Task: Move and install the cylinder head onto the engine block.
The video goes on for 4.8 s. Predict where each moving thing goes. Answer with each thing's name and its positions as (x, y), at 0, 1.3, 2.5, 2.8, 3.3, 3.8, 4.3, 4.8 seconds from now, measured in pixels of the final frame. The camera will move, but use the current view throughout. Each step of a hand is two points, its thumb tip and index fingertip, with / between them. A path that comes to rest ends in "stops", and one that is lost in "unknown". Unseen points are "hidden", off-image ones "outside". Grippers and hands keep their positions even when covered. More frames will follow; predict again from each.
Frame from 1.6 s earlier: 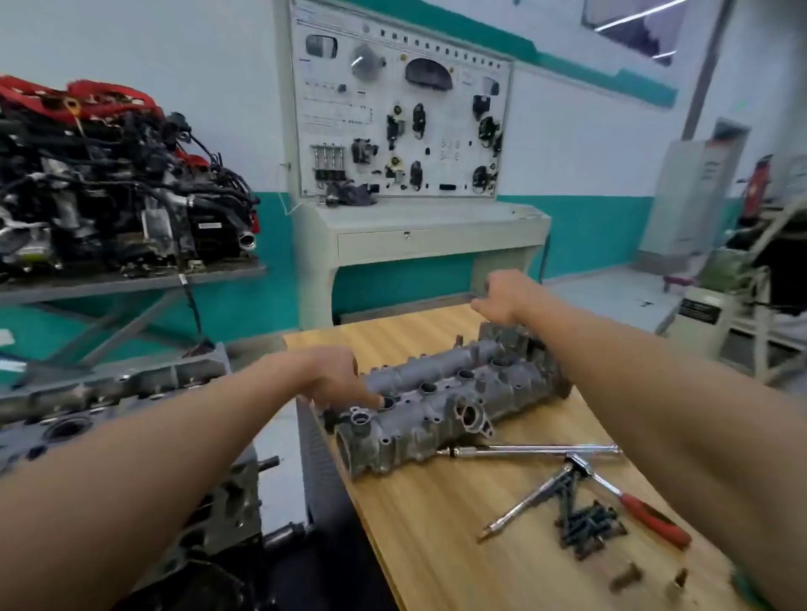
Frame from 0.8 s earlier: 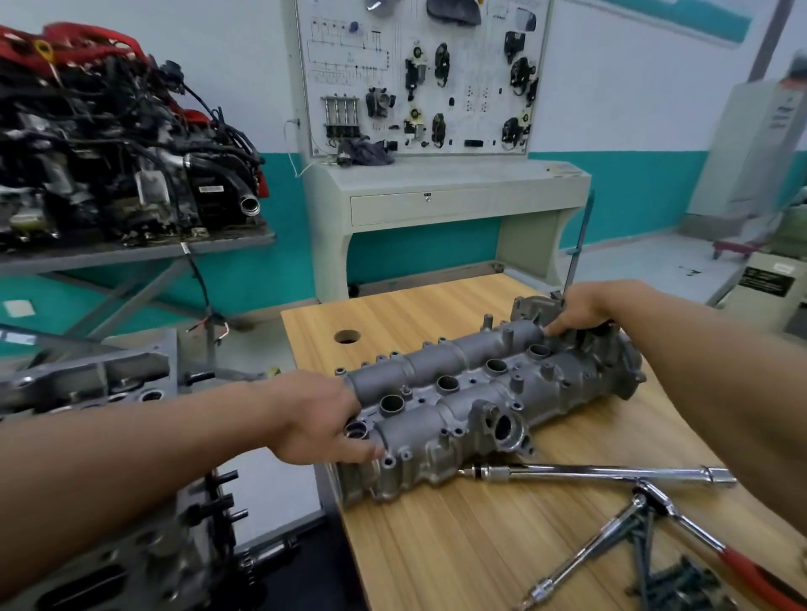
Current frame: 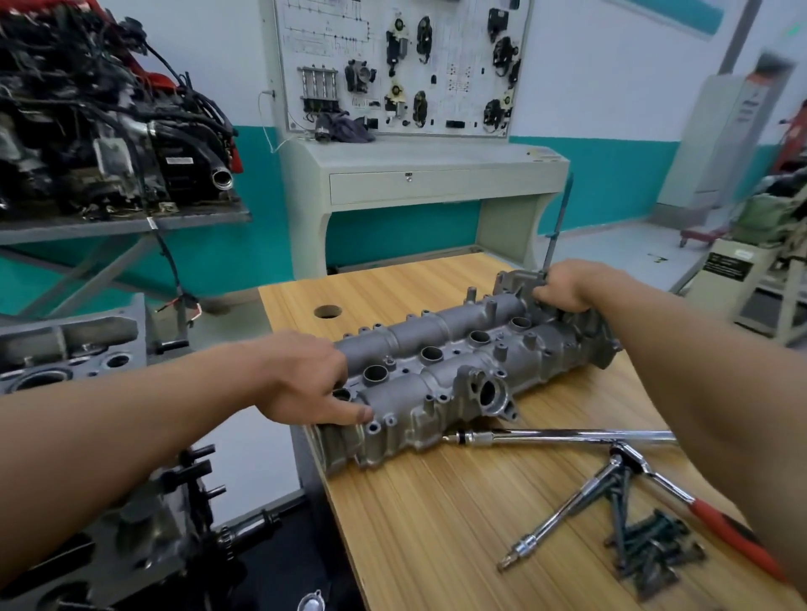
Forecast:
gray aluminum cylinder head cover: (464, 375) (460, 368) (476, 360) (479, 280) (115, 263) outside outside outside
left hand: (375, 410)/(308, 394) (338, 352)/(303, 412) (319, 317)/(298, 364) (285, 218)/(270, 275) outside unknown
right hand: (533, 290)/(550, 296) (532, 290)/(550, 297) (552, 305)/(565, 300) (579, 220)/(600, 220) (323, 185)/(366, 196) (90, 261)/(161, 259) (114, 255)/(185, 250) (143, 269)/(205, 261)

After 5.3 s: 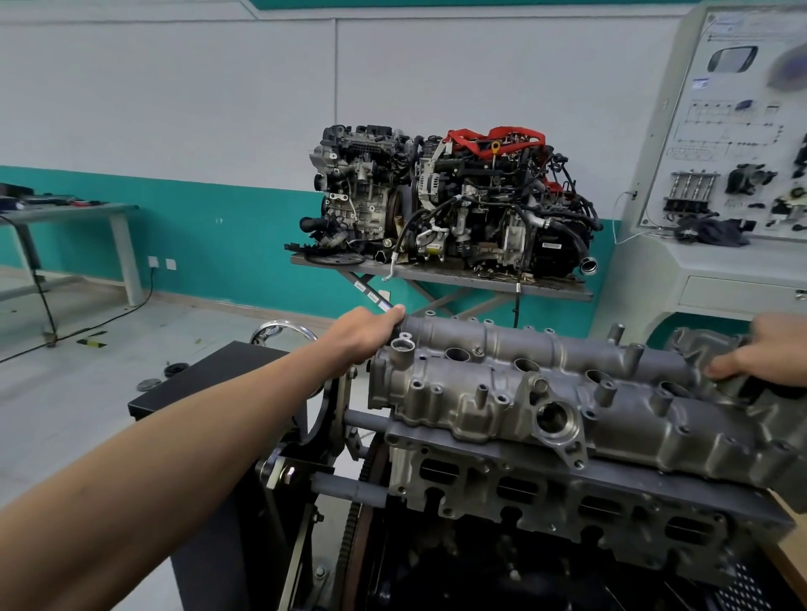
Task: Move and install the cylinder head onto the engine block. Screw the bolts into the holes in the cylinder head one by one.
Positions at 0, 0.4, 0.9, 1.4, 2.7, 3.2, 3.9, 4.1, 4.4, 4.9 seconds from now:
gray aluminum cylinder head cover: (567, 397) (568, 400) (570, 404) (571, 398) (528, 387) stops
left hand: (401, 303)/(385, 341) (405, 303)/(389, 341) (406, 303)/(388, 344) (408, 303)/(388, 344) outside outside outside outside outside outside
right hand: (714, 368)/(736, 369) (707, 378)/(755, 393) (708, 376)/(771, 399) (708, 375)/(762, 399) outside outside outside outside outside outside

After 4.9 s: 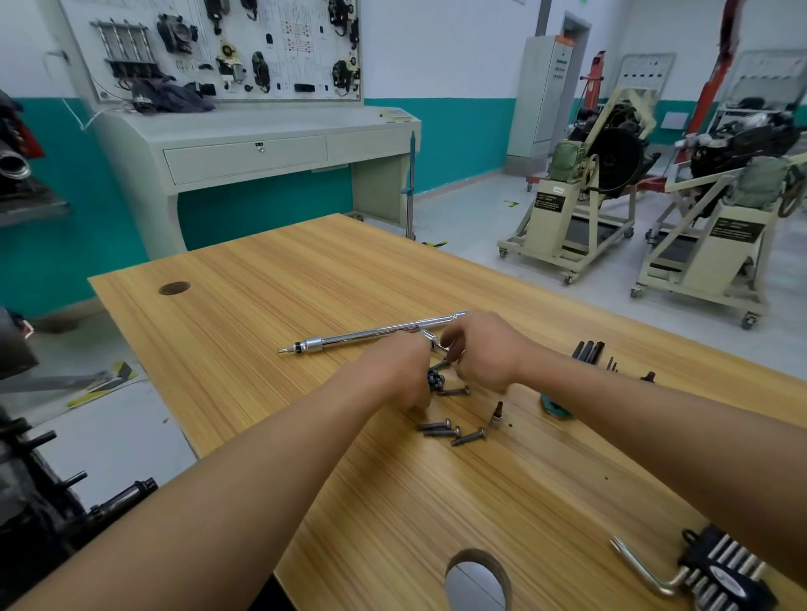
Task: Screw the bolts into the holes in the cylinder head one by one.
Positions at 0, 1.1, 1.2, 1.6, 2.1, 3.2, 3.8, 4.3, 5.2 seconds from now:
bunch of dark bolts: (432, 380) (349, 381) (347, 380) (327, 375) (180, 274) hidden hidden hidden hidden
long steel bolt: hidden (393, 374) (393, 374) (393, 374) (229, 267) outside outside outside outside
left hand: (419, 397)/(419, 369) (355, 373)/(376, 352) (356, 372)/(376, 353) (359, 340)/(364, 344) (220, 270)/(230, 304) unknown
right hand: (464, 359)/(441, 341) (393, 329)/(367, 306) (389, 339)/(364, 331) (416, 351)/(425, 349) (245, 254)/(236, 246) outside outside outside outside

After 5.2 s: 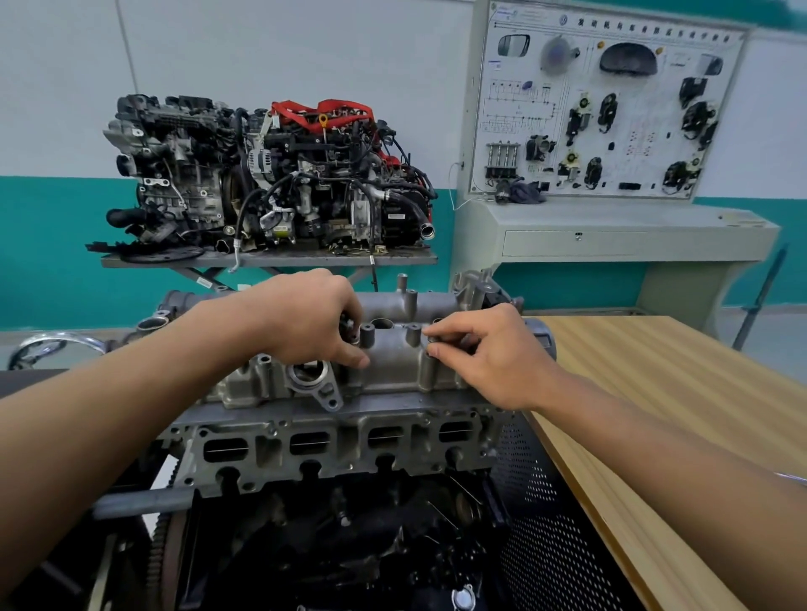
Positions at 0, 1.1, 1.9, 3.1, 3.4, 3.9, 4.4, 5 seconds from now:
bunch of dark bolts: (348, 328) (343, 321) (416, 301) (413, 309) (412, 311) (413, 312) (417, 315) (333, 303)
left hand: (373, 360)/(339, 342) (378, 336)/(332, 342) (449, 324)/(423, 328) (455, 339)/(421, 338) (454, 342)/(421, 343) (458, 332)/(416, 345) (448, 353)/(431, 346) (369, 325)/(326, 334)
right hand: (431, 346)/(420, 330) (415, 337)/(433, 342) (457, 283)/(504, 299) (467, 300)/(489, 298) (469, 305)/(489, 303) (468, 306)/(489, 307) (466, 305)/(495, 306) (413, 350)/(428, 343)

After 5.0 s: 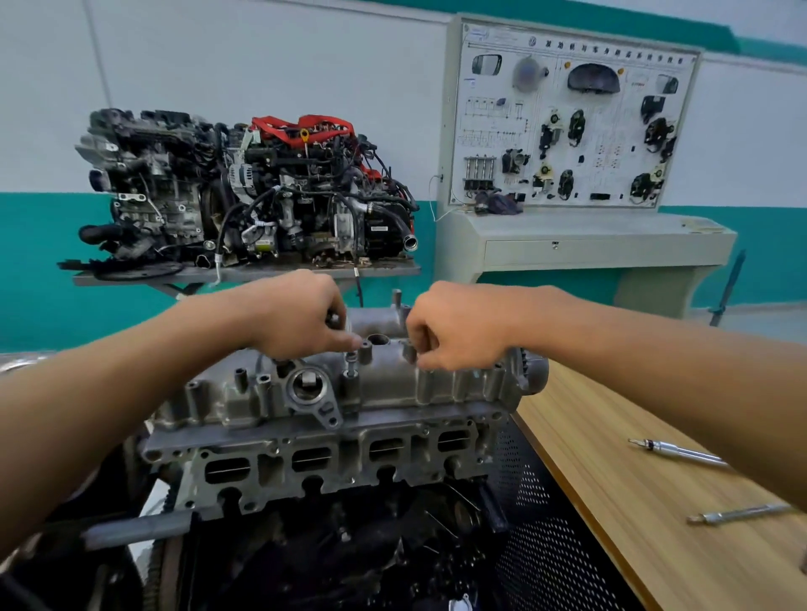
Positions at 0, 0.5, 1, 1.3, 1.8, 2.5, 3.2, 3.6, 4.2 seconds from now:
bunch of dark bolts: (334, 320) (337, 333) (347, 335) (280, 322) (279, 335) (277, 352) (265, 350) (246, 353) (159, 310)
left hand: (369, 340)/(327, 350) (351, 366)/(370, 361) (355, 362)/(366, 366) (326, 327)/(287, 353) (329, 346)/(306, 374) (315, 347)/(269, 372) (323, 353)/(280, 370) (293, 292)/(265, 358) (167, 199)/(205, 302)
right hand: (413, 362)/(426, 356) (399, 350)/(455, 351) (377, 329)/(435, 346) (339, 362)/(336, 352) (314, 356)/(349, 361) (332, 366)/(326, 352) (326, 358)/(365, 358) (315, 346)/(360, 349) (164, 278)/(178, 296)

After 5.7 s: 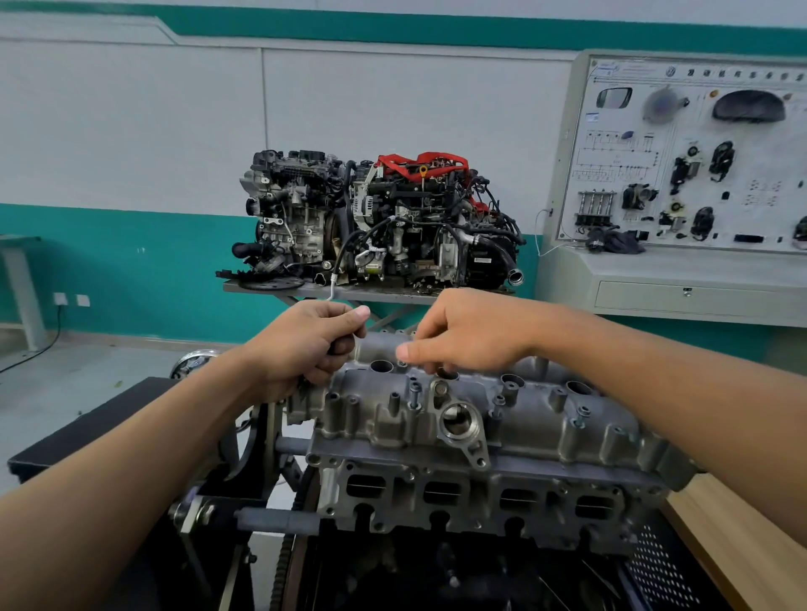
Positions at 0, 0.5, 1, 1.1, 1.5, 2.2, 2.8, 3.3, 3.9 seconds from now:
left hand: (369, 307)/(359, 336) (371, 314)/(360, 344) (366, 309)/(358, 336) (365, 310)/(356, 337) (365, 308)/(357, 335) (363, 304)/(355, 329) (329, 342)/(287, 387) (323, 345)/(272, 381) (325, 340)/(281, 375)
right hand: (392, 348)/(426, 375) (405, 371)/(431, 376) (410, 403)/(436, 390) (403, 410)/(439, 387) (418, 432)/(451, 391) (380, 396)/(398, 383) (411, 397)/(417, 389) (411, 387)/(416, 394) (406, 377)/(434, 392)

